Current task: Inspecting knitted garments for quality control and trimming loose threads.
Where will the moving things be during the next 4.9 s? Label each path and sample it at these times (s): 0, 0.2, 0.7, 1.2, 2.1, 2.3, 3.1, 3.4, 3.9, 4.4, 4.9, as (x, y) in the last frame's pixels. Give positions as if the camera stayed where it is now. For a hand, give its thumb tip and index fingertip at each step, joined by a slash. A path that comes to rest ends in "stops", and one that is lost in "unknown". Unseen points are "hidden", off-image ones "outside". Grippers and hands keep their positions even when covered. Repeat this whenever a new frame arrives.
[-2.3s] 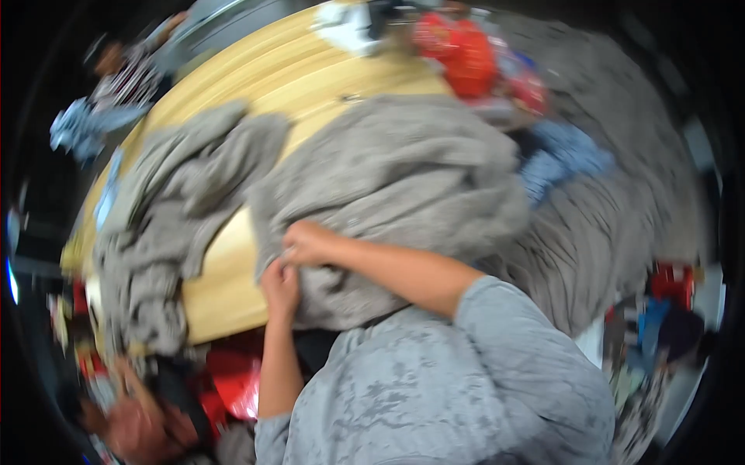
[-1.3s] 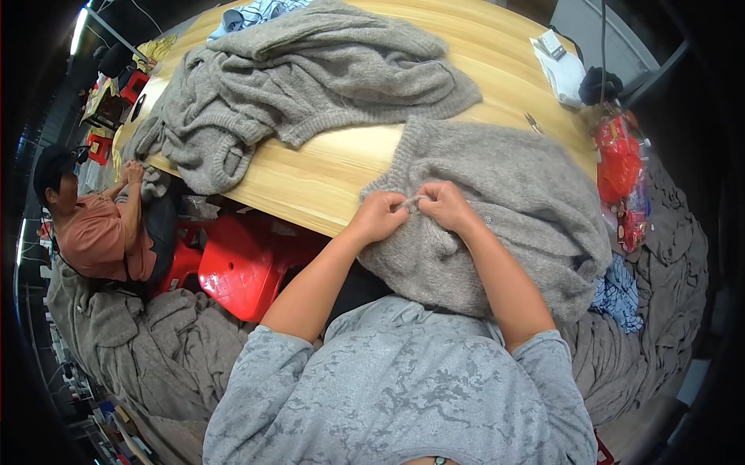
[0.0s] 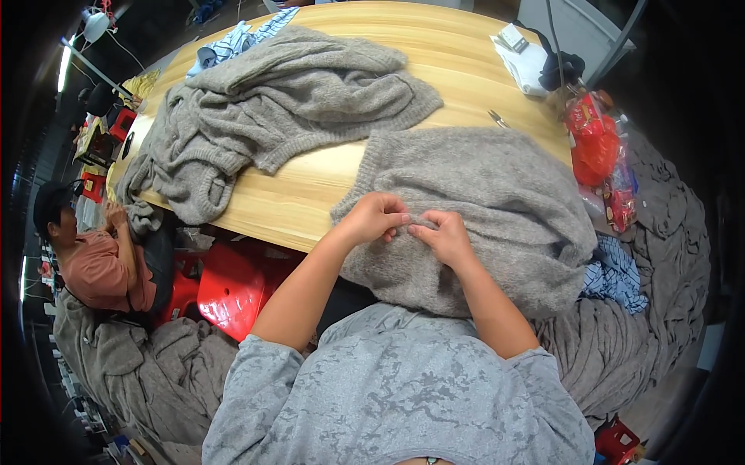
left hand: (408, 217)/(406, 220) (408, 225)/(405, 227) (413, 241)/(411, 239) (419, 234)/(425, 226) (424, 226)/(426, 216) (425, 225)/(425, 218) (421, 224)/(416, 220) (420, 224)/(416, 215) (423, 222)/(417, 211) (419, 220)/(411, 213) (420, 221)/(416, 209)
right hand: (409, 229)/(417, 228) (411, 231)/(417, 232) (419, 245)/(424, 236) (429, 223)/(432, 220) (431, 223)/(437, 219) (434, 225)/(435, 218) (429, 223)/(430, 218) (428, 220)/(428, 215) (429, 210)/(429, 217) stops

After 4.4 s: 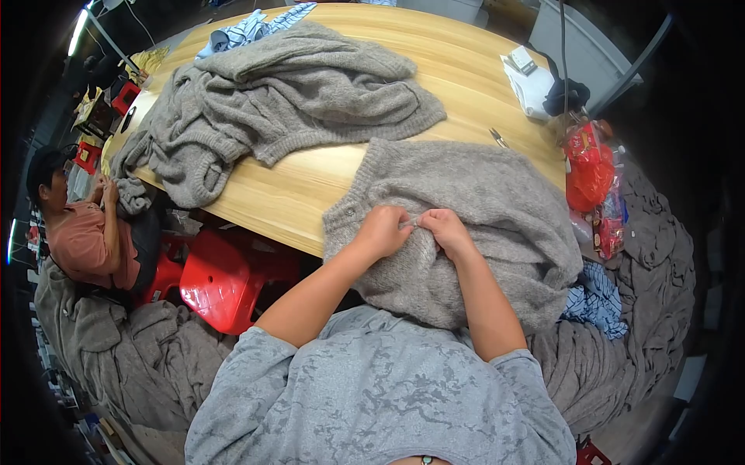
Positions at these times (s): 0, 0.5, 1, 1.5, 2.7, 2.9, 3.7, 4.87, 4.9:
left hand: (410, 228)/(403, 221) (411, 229)/(408, 217) (409, 229)/(405, 219) (410, 226)/(405, 221) (404, 228)/(402, 224) (404, 223)/(401, 221) (405, 225)/(403, 223) (416, 225)/(421, 216) (422, 232)/(429, 223)
right hand: (418, 218)/(417, 225) (418, 216)/(417, 223) (419, 226)/(418, 218) (416, 226)/(418, 217) (418, 223)/(416, 219) (420, 221)/(417, 217) (417, 223)/(415, 220) (459, 269)/(464, 263) (459, 267)/(465, 262)

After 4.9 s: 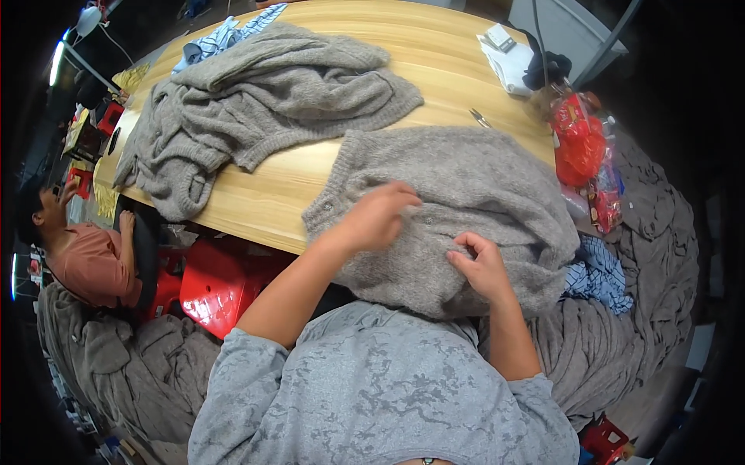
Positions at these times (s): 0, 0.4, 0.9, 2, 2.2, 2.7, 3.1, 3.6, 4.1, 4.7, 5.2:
grey knitted cardigan: (448, 217) (450, 216) (444, 215) (430, 211) (432, 209) (432, 207) (432, 206) (435, 213) stops
left hand: (406, 221)/(412, 212) (420, 231)/(422, 223) (415, 248)/(415, 237) (433, 225)/(436, 216) (436, 223)/(435, 218) (437, 225)/(432, 218) (434, 225)/(431, 219) (421, 222)/(419, 220) (417, 226)/(419, 225) (417, 230)/(418, 229) (417, 233)/(420, 232)
right hand: (448, 254)/(454, 248) (424, 240)/(434, 232) (424, 250)/(428, 240) (441, 211)/(444, 220) (440, 222)/(445, 217) (441, 220)/(442, 218) (444, 217)/(447, 218) (436, 217)/(438, 222) (430, 221)/(433, 225) (432, 228)/(435, 229) (431, 230)/(433, 232)

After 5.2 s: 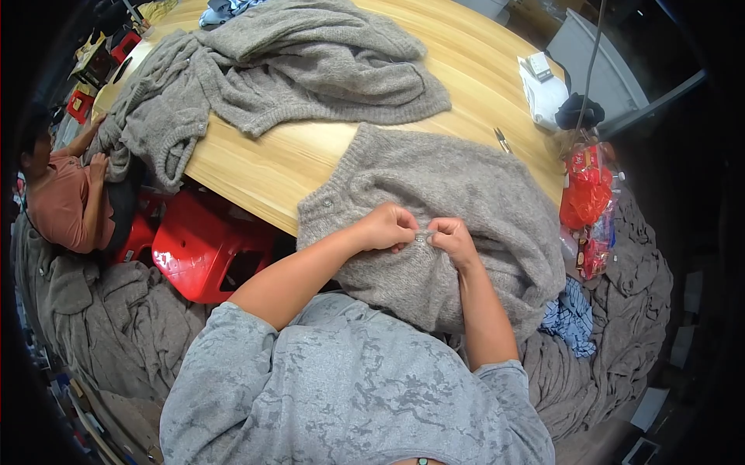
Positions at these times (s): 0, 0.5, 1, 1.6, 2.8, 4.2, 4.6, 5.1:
grey knitted cardigan: (438, 226) (436, 225) (437, 225) (437, 223) (368, 238) hidden hidden hidden
left hand: (413, 238)/(416, 238) (412, 231)/(410, 233) (410, 231)/(409, 234) (411, 239)/(406, 240) (193, 156)/(215, 144) (347, 115)/(349, 69) (315, 130)/(326, 96) (351, 187)/(350, 158)
right hand: (428, 238)/(429, 240) (427, 238)/(423, 228) (427, 241)/(424, 235) (418, 240)/(423, 248) (348, 267)/(341, 241) (507, 294)/(518, 284) (499, 267)/(504, 257) (382, 85)/(400, 60)

